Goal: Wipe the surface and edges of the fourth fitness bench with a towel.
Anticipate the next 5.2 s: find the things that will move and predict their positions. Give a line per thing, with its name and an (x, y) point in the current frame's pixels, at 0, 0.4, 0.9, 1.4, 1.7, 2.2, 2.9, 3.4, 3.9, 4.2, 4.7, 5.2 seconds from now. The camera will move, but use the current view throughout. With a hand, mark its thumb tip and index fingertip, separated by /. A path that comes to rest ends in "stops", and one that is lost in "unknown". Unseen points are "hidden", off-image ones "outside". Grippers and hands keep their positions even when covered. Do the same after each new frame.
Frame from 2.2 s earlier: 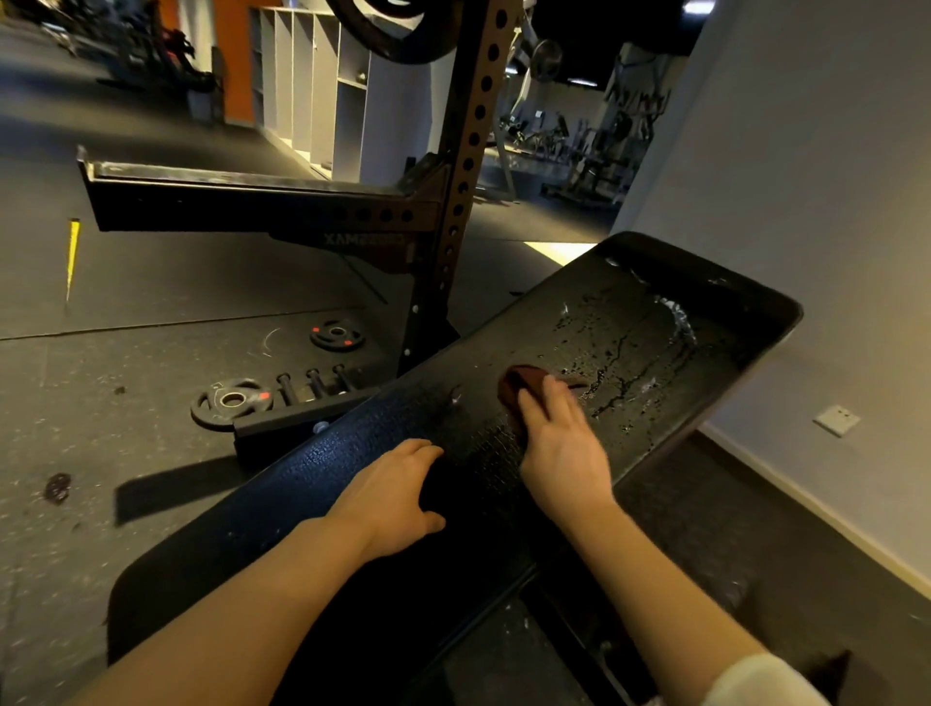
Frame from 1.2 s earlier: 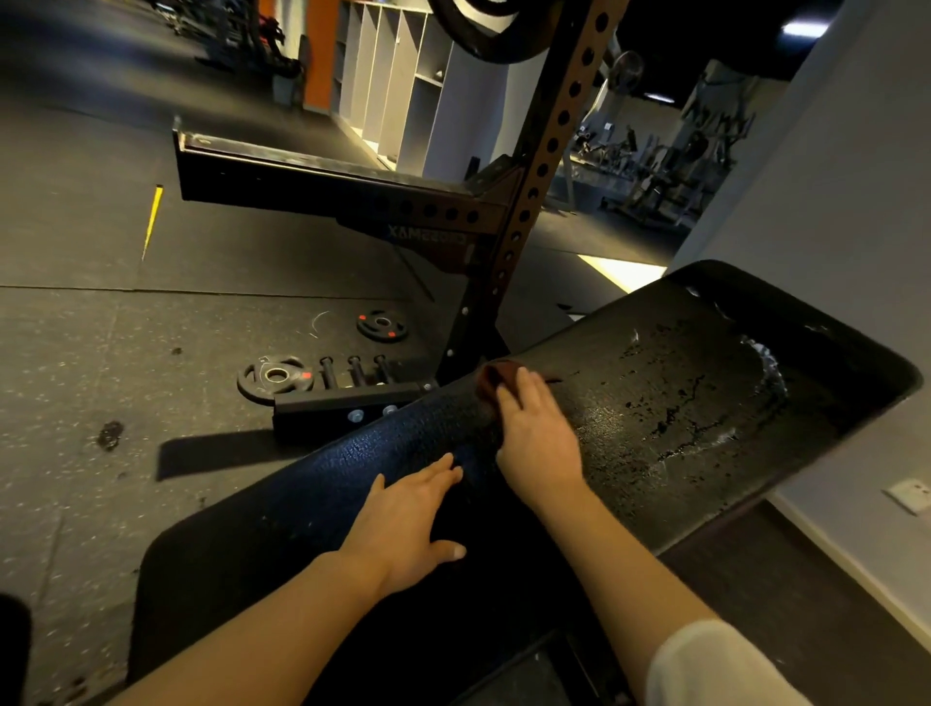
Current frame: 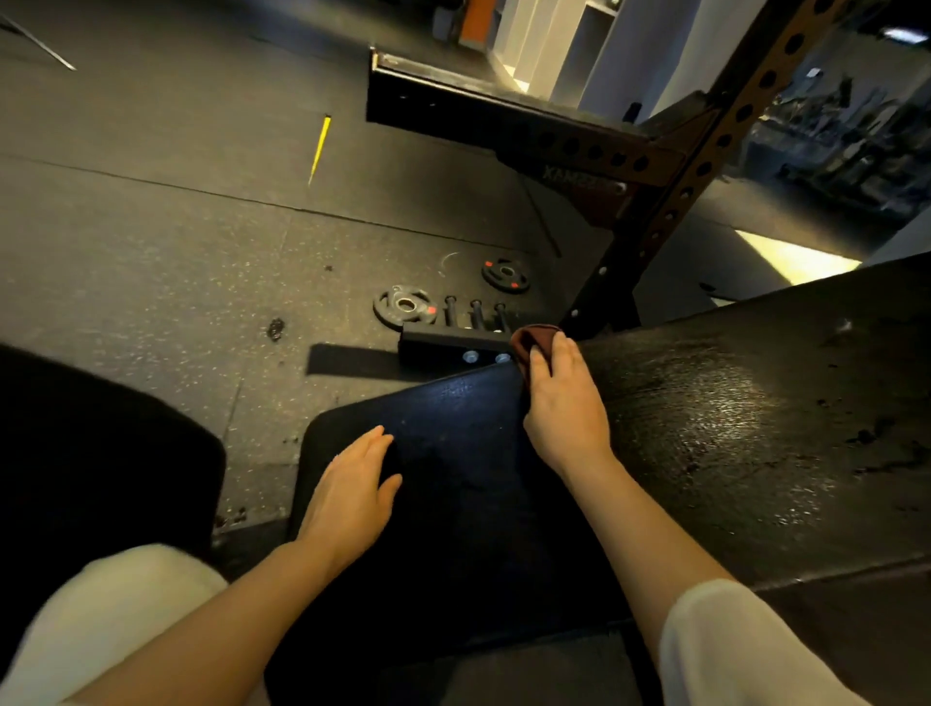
dark red towel: (532, 342) (463, 366) (317, 463) (438, 495) (467, 505) (508, 551) (318, 488) (618, 494) (801, 468) (859, 451) (807, 409) (785, 366)
left hand: (400, 469)/(389, 421) (352, 491)/(343, 447) (317, 520)/(339, 496) (419, 475)/(423, 426) (458, 487)/(461, 439) (337, 552)/(339, 520) (299, 554)/(309, 498) (548, 613)/(574, 507) (740, 555)/(778, 478) (800, 551)/(821, 430) (785, 547)/(807, 433) (790, 547)/(768, 451)
right hand: (539, 388)/(542, 331) (467, 413)/(470, 360) (333, 505)/(325, 463) (414, 531)/(456, 441) (447, 538)/(494, 449) (496, 526)/(551, 486) (308, 570)/(299, 509) (617, 627)/(606, 539) (798, 566)/(787, 490) (804, 543)/(815, 482) (797, 484)/(787, 424) (751, 431)/(743, 384)

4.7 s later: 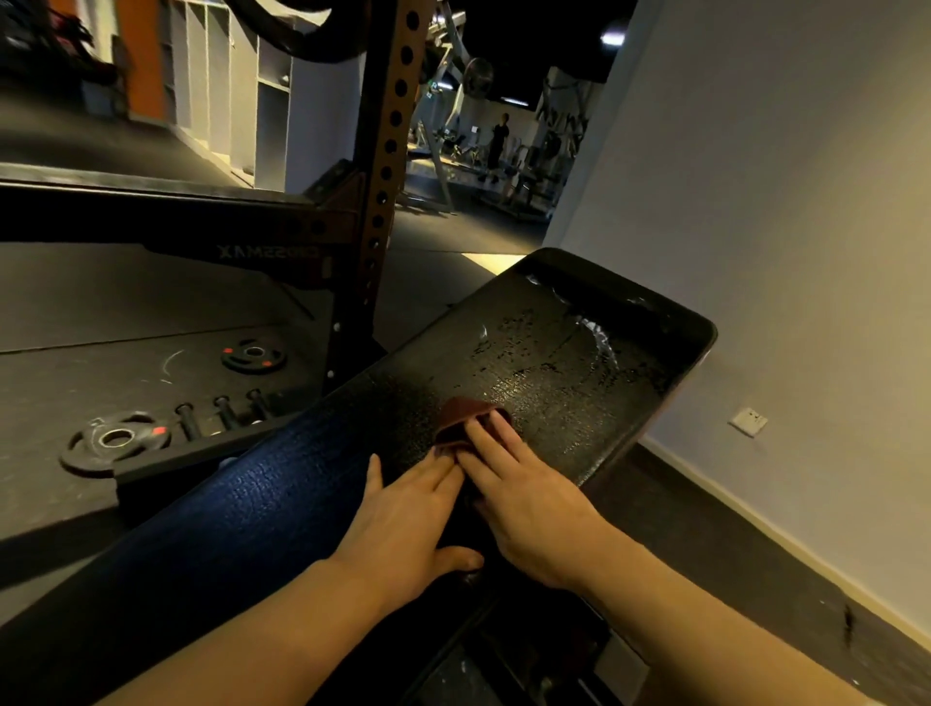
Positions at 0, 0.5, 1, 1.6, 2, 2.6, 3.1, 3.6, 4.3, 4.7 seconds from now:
dark red towel: (463, 419) (434, 391) (476, 300) (362, 356) (467, 290) (345, 404) (389, 441) (499, 404) (604, 304) (637, 283)
left hand: (485, 549)/(472, 438) (478, 554)/(452, 467) (398, 512)/(368, 398) (397, 512)/(358, 407) (384, 514)/(355, 408) (354, 517)/(338, 464) (354, 554)/(340, 486) (459, 534)/(476, 458) (546, 450)/(554, 361) (545, 451)/(550, 358)
right hand: (476, 488)/(456, 438) (420, 463)/(420, 415) (459, 339)/(464, 304) (351, 402)/(349, 366) (466, 334)/(457, 297) (376, 456)/(341, 409) (387, 511)/(377, 447) (513, 466)/(486, 408) (598, 339)/(587, 299) (637, 323)/(621, 283)

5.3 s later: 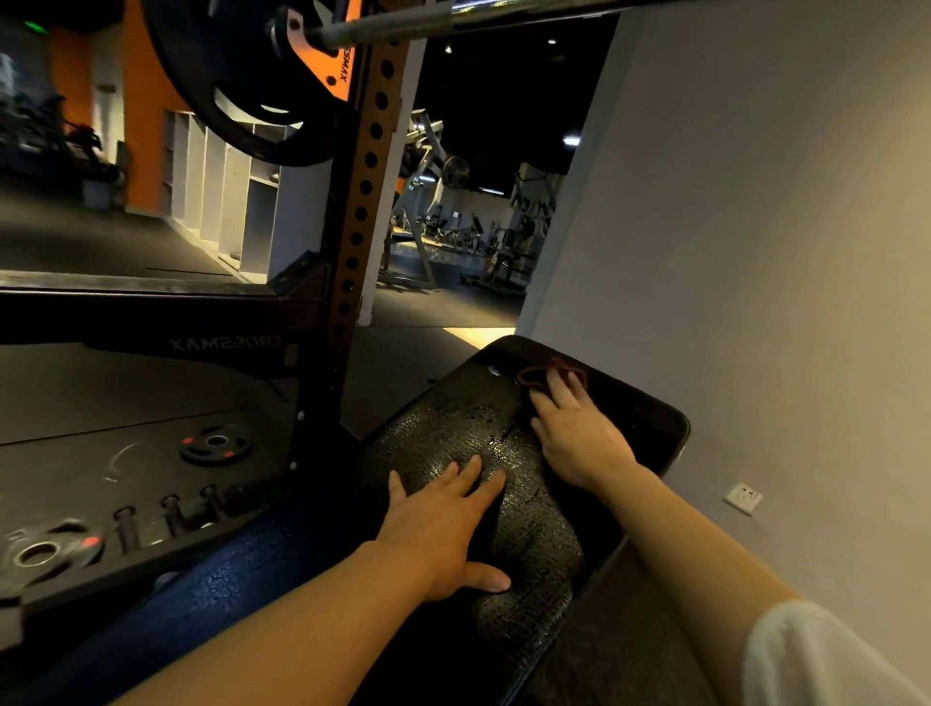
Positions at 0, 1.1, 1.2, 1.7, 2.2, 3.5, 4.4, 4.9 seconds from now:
dark red towel: (544, 378) (412, 408) (430, 383) (461, 358) (519, 338) (584, 465) (434, 461) (390, 626)
left hand: (508, 578)/(508, 463) (430, 535)/(426, 439) (427, 535)/(427, 438) (425, 536)/(425, 438) (424, 529)/(447, 444) (451, 631)/(470, 522) (326, 594)/(333, 508) outside/(359, 619)
right hand: (530, 414)/(529, 375) (421, 445)/(402, 416) (448, 416)/(428, 388) (468, 386)/(459, 363) (503, 372)/(509, 343) (569, 506)/(579, 444) (358, 471)/(353, 432) outside/(348, 634)

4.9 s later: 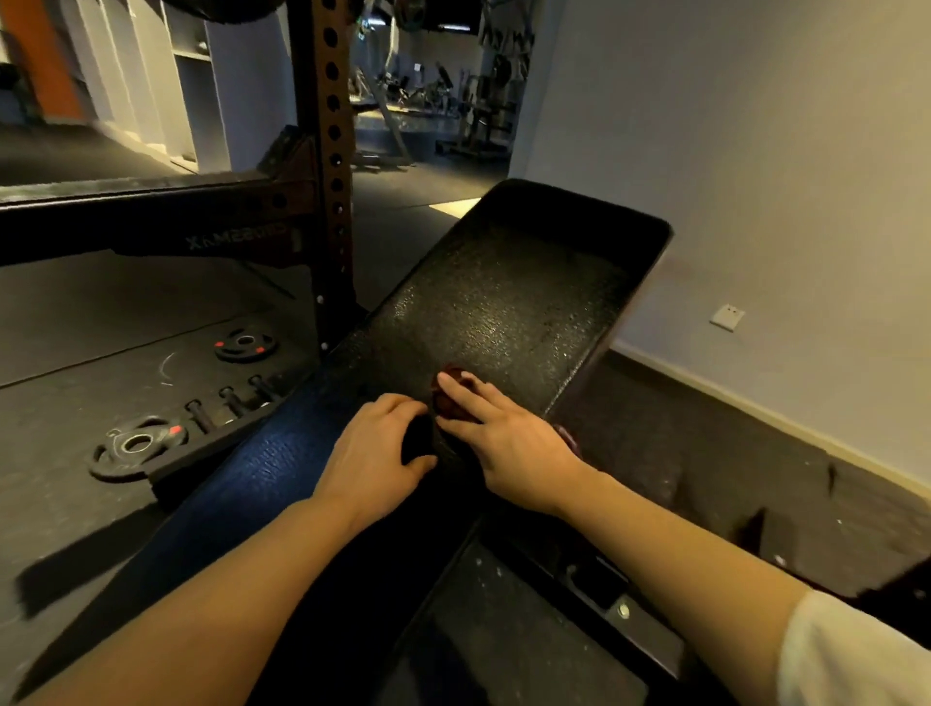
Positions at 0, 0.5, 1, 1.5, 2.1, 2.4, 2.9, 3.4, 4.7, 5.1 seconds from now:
dark red towel: (451, 396) (591, 410) (685, 342) (657, 292) (659, 253) (663, 280) (669, 277) (674, 266) (633, 342) (643, 329)
left hand: (435, 456)/(426, 400) (524, 455)/(536, 390) (610, 360)/(647, 288) (596, 358)/(641, 285) (594, 358)/(637, 286) (592, 359)/(638, 286) (592, 359)/(637, 287) (592, 359)/(635, 288) (593, 359)/(635, 285) (567, 377)/(593, 315)
right hand: (459, 448)/(423, 405) (596, 430)/(593, 374) (693, 314)/(720, 272) (653, 314)/(661, 271) (636, 292)/(637, 259) (642, 296)/(658, 264) (651, 293)/(663, 269) (665, 287)/(670, 259) (614, 352)/(625, 321) (624, 331)/(640, 296)

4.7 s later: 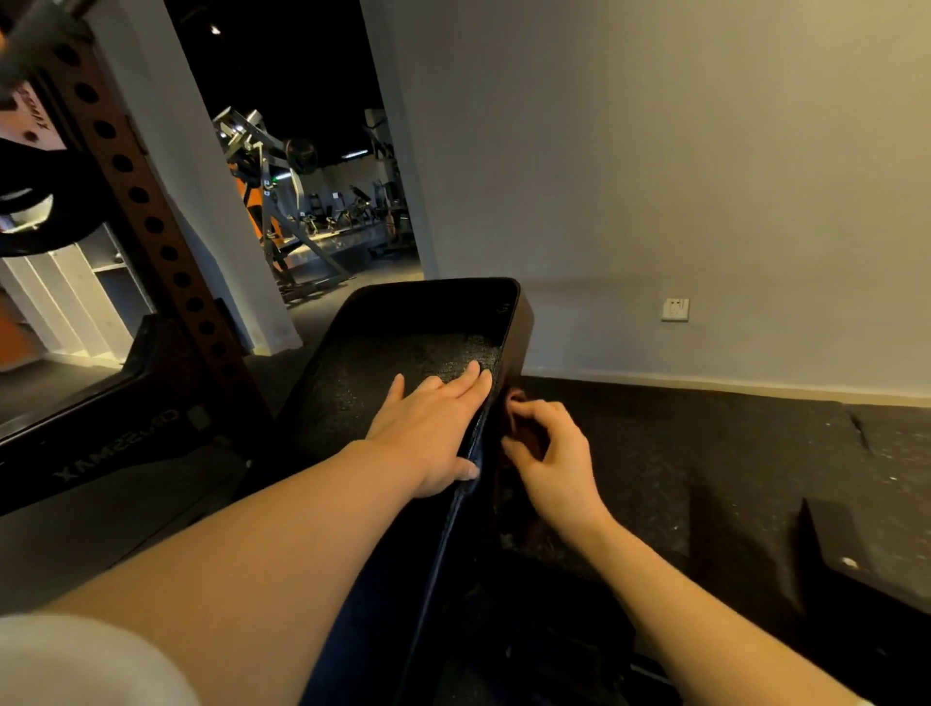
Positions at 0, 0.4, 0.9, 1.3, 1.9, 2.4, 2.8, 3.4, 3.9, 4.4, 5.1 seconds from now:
dark red towel: (522, 422) (527, 402) (508, 487) outside outside outside outside outside outside outside outside
left hand: (477, 467)/(493, 362) (440, 512)/(446, 422) (406, 659)/(420, 537) outside/(375, 663) outside outside outside outside outside outside outside
right hand: (507, 442)/(502, 403) (509, 413)/(509, 368) (491, 493)/(494, 438) (458, 651)/(456, 590) outside/(467, 658) outside outside outside outside outside outside

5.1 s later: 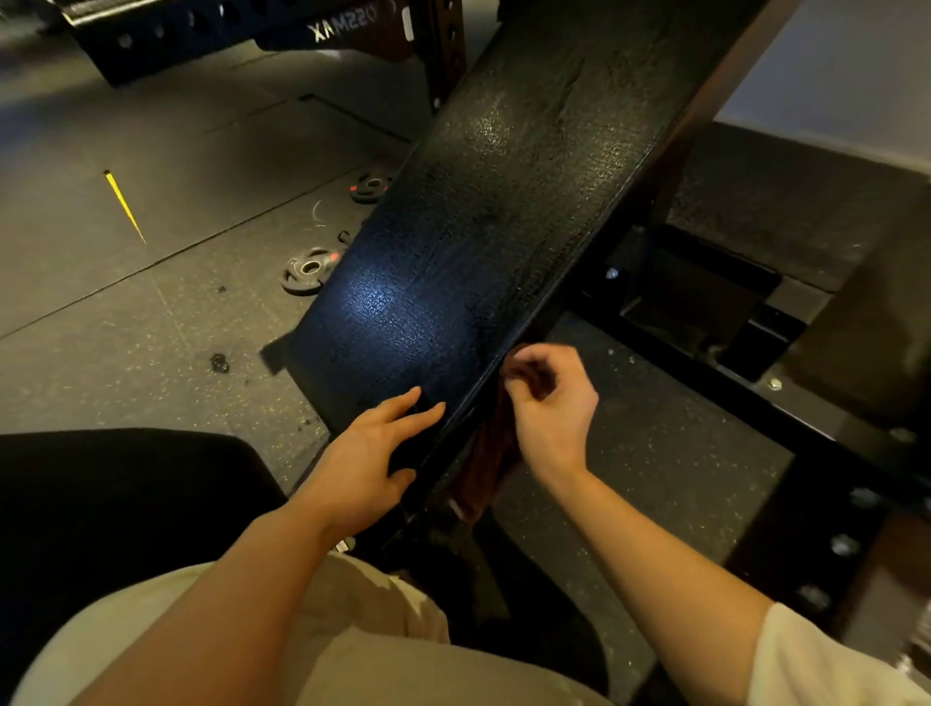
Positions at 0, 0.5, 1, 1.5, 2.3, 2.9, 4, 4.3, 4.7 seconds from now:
dark red towel: (495, 437) (499, 418) (465, 466) (456, 467) (430, 501) (453, 450) (416, 521) (441, 488) (390, 535)
left hand: (411, 469)/(443, 395) (408, 470)/(442, 394) (380, 472)/(416, 412) (371, 468)/(408, 422) (339, 496)/(371, 435) (342, 485)/(372, 437) (340, 489)/(372, 436) (344, 478)/(371, 437) (357, 436)/(367, 421)
right hand: (513, 383)/(513, 361) (484, 419)/(485, 398) (457, 452)/(462, 432) (448, 461)/(454, 444) (414, 498)/(425, 501) (442, 476)/(440, 462) (419, 516)/(410, 506) (484, 435)/(477, 422) (399, 459)/(393, 449)

